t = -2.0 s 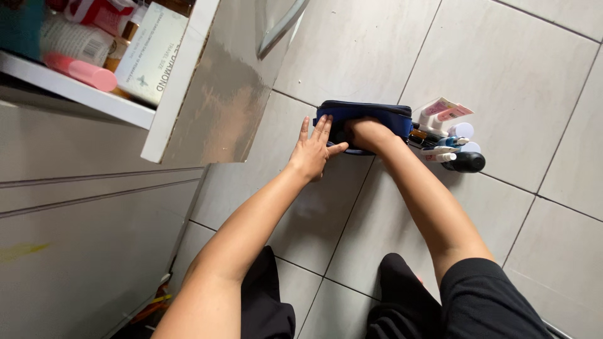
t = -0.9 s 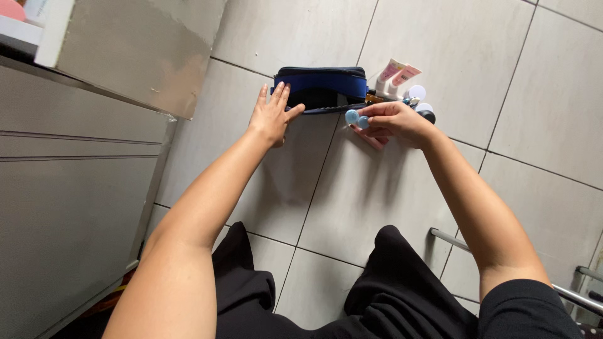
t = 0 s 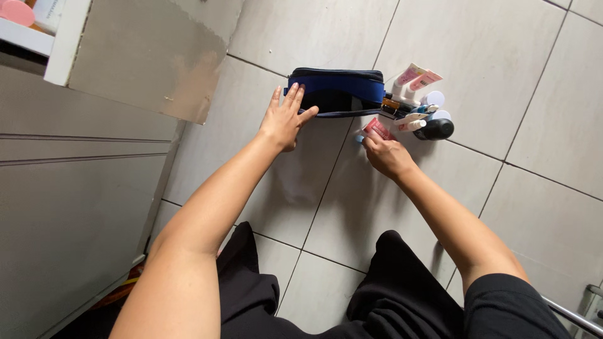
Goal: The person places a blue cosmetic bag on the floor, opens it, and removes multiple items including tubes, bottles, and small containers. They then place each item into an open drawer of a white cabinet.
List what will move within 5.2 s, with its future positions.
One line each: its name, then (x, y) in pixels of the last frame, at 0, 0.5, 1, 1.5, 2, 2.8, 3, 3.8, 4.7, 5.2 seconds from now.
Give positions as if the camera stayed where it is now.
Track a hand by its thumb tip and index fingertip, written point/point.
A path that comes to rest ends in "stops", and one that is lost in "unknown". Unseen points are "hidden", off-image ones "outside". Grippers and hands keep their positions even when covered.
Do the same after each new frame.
pink contact lens case: hidden hidden hidden hidden hidden (355, 103) (360, 139) (351, 152) stops
left hand: (290, 139)/(315, 106) (291, 138)/(316, 105) (286, 136)/(318, 113) (289, 146)/(316, 121) (289, 150)/(319, 121) (297, 128)/(312, 107) (295, 126)/(309, 106) (291, 123)/(305, 95) (323, 111)/(322, 72) (325, 113)/(327, 77)
right hand: (369, 149)/(366, 142) (372, 140)/(370, 135) (360, 98)/(349, 91) (350, 103)/(349, 102) (346, 100)/(346, 101) (363, 111)/(357, 103) (367, 142)/(361, 138) (357, 155)/(361, 150) (381, 108)/(377, 105) (386, 106)/(385, 108)

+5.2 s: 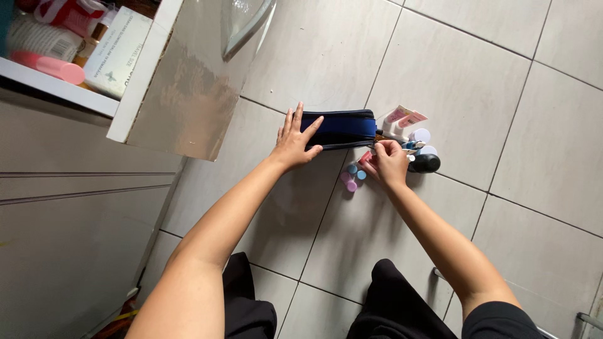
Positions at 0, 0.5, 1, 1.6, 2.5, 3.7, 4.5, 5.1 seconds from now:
blue cosmetic bag: (337, 129) (333, 128) (323, 129) (332, 138) (533, 140) (530, 152) (561, 167) (561, 167)
bright pink tube with white cap: (394, 118) (394, 118) (394, 118) (394, 118) (394, 118) (394, 118) (410, 109) (449, 25)
left hand: (321, 151)/(322, 118) (323, 147)/(325, 118) (331, 143)/(325, 136) (284, 135)/(283, 136) (397, 86)/(398, 61) (379, 108)/(376, 79) (351, 108)/(352, 79) (419, 114)/(465, 46)
right hand: (377, 143)/(375, 145) (343, 134)/(344, 138) (338, 145)/(334, 139) (345, 146)/(346, 144) (493, 110)/(496, 107) (495, 138)/(500, 134) (421, 98)/(421, 98) (499, 8)/outside

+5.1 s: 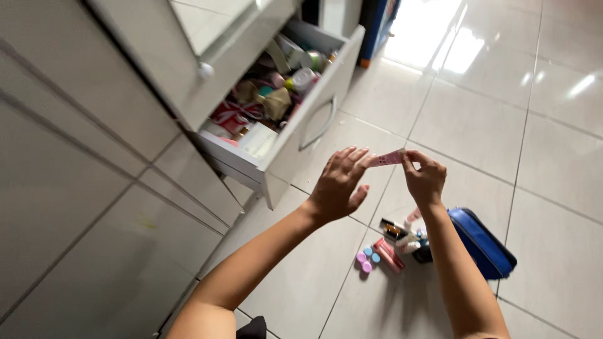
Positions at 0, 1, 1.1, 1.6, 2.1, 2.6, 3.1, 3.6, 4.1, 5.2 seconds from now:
bright pink tube with white cap: (383, 159) (283, 106) (282, 108) (266, 126) stops
pale pink tube with white cap: (413, 217) (413, 217) (413, 217) (413, 217) (413, 217) (413, 217) (413, 217) (408, 218) (409, 175) (290, 80)
left hand: (364, 186)/(371, 154) (254, 105)/(261, 77) (255, 108)/(261, 79) (254, 111)/(259, 81) (319, 138)/(319, 97) (360, 189)/(369, 158) (346, 204)/(350, 177) (344, 201)/(349, 175) (349, 182)/(356, 153) (272, 149)/(271, 117)
right hand: (405, 153)/(406, 151) (305, 87)/(304, 83) (303, 90)/(302, 86) (312, 92)/(310, 81) (392, 116)/(396, 97) (425, 171)/(429, 156) (412, 216)/(414, 206) (408, 221)/(406, 226) (417, 178)/(417, 179) (327, 80)/(329, 72)

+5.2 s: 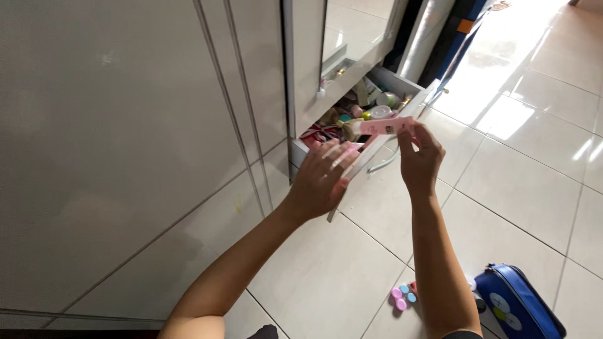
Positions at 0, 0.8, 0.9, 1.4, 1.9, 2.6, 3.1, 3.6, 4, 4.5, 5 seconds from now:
pale pink tube with white cap: (382, 126) (326, 139) (323, 140) (334, 149) (345, 159) stops
black deodorant bottle: (466, 301) (466, 301) (466, 301) (466, 301) (466, 301) (466, 301) (443, 324) (457, 329) (478, 279) (473, 207) (449, 138)
left hand: (346, 180)/(353, 152) (302, 161)/(306, 130) (303, 160)/(307, 130) (334, 167)/(337, 134) (398, 196)/(402, 154) (404, 255)/(416, 224) (394, 266)/(406, 239) (395, 263)/(409, 237) (401, 250)/(415, 224) (420, 223)/(433, 193) (407, 188)/(411, 155)
right hand: (402, 129)/(404, 122) (350, 128)/(350, 118) (353, 127)/(351, 117) (404, 132)/(403, 113) (477, 184)/(478, 165) (461, 278)/(460, 260) (440, 333)/(445, 307) (459, 331)/(463, 309) (487, 275)/(489, 272) (490, 202)/(478, 197) (473, 140)/(463, 128)

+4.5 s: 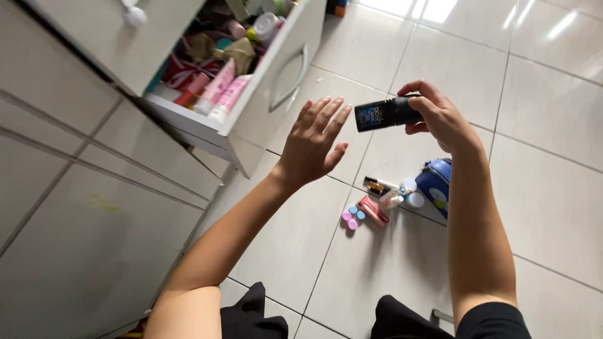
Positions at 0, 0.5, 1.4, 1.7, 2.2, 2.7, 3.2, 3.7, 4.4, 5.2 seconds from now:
black deodorant bottle: (388, 113) (317, 31) (204, 39) (200, 40) (190, 84) stops
long white tube: (389, 196) (389, 196) (389, 196) (389, 196) (389, 196) (389, 196) (389, 196) (389, 196) (376, 192) (382, 96)
left hand: (344, 145)/(348, 107) (299, 115)/(289, 71) (217, 93)/(189, 47) (218, 94)/(191, 47) (226, 92)/(194, 41) (313, 119)/(303, 61) (347, 159)/(347, 119) (346, 182)/(349, 151) (339, 184)/(343, 153) (345, 145)/(341, 101)
right hand: (411, 99)/(400, 95) (373, 25)/(361, 11) (237, 19)/(246, 12) (248, 31)/(240, 13) (283, 25)/(269, 3) (369, 59)/(356, 33) (403, 134)/(396, 113) (389, 196)/(385, 181) (382, 203)/(381, 202) (408, 95)/(399, 93)

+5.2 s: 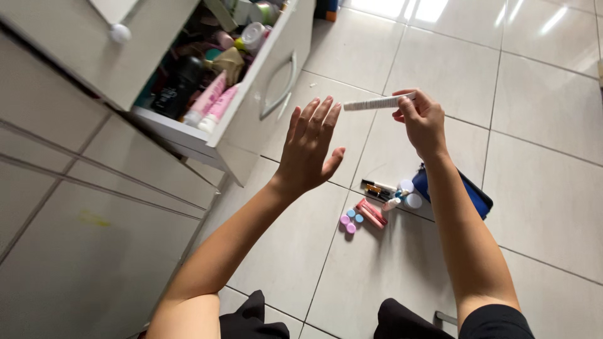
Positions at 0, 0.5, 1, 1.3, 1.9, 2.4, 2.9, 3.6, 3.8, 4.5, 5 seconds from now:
long white tube: (377, 103) (326, 34) (224, 46) (225, 52) (205, 105) stops
small white and pink tube: (391, 204) (391, 204) (391, 204) (391, 204) (391, 204) (391, 204) (391, 204) (391, 204) (391, 204) (380, 210) (382, 160)
left hand: (341, 149)/(336, 105) (308, 120)/(284, 63) (239, 110)/(195, 59) (242, 105)/(199, 56) (245, 105)/(208, 58) (264, 104)/(224, 43) (336, 133)/(318, 76) (343, 176)/(343, 141) (341, 192)/(341, 161) (336, 198)/(337, 168) (335, 176)/(336, 142)
right hand: (402, 98)/(393, 97) (374, 32)/(368, 26) (271, 22)/(267, 18) (250, 29)/(250, 22) (252, 20)/(255, 6) (303, 35)/outside (359, 88)/(364, 57) (391, 168)/(391, 152) (385, 201)/(385, 186) (385, 226)/(383, 222) (388, 172)/(385, 166)

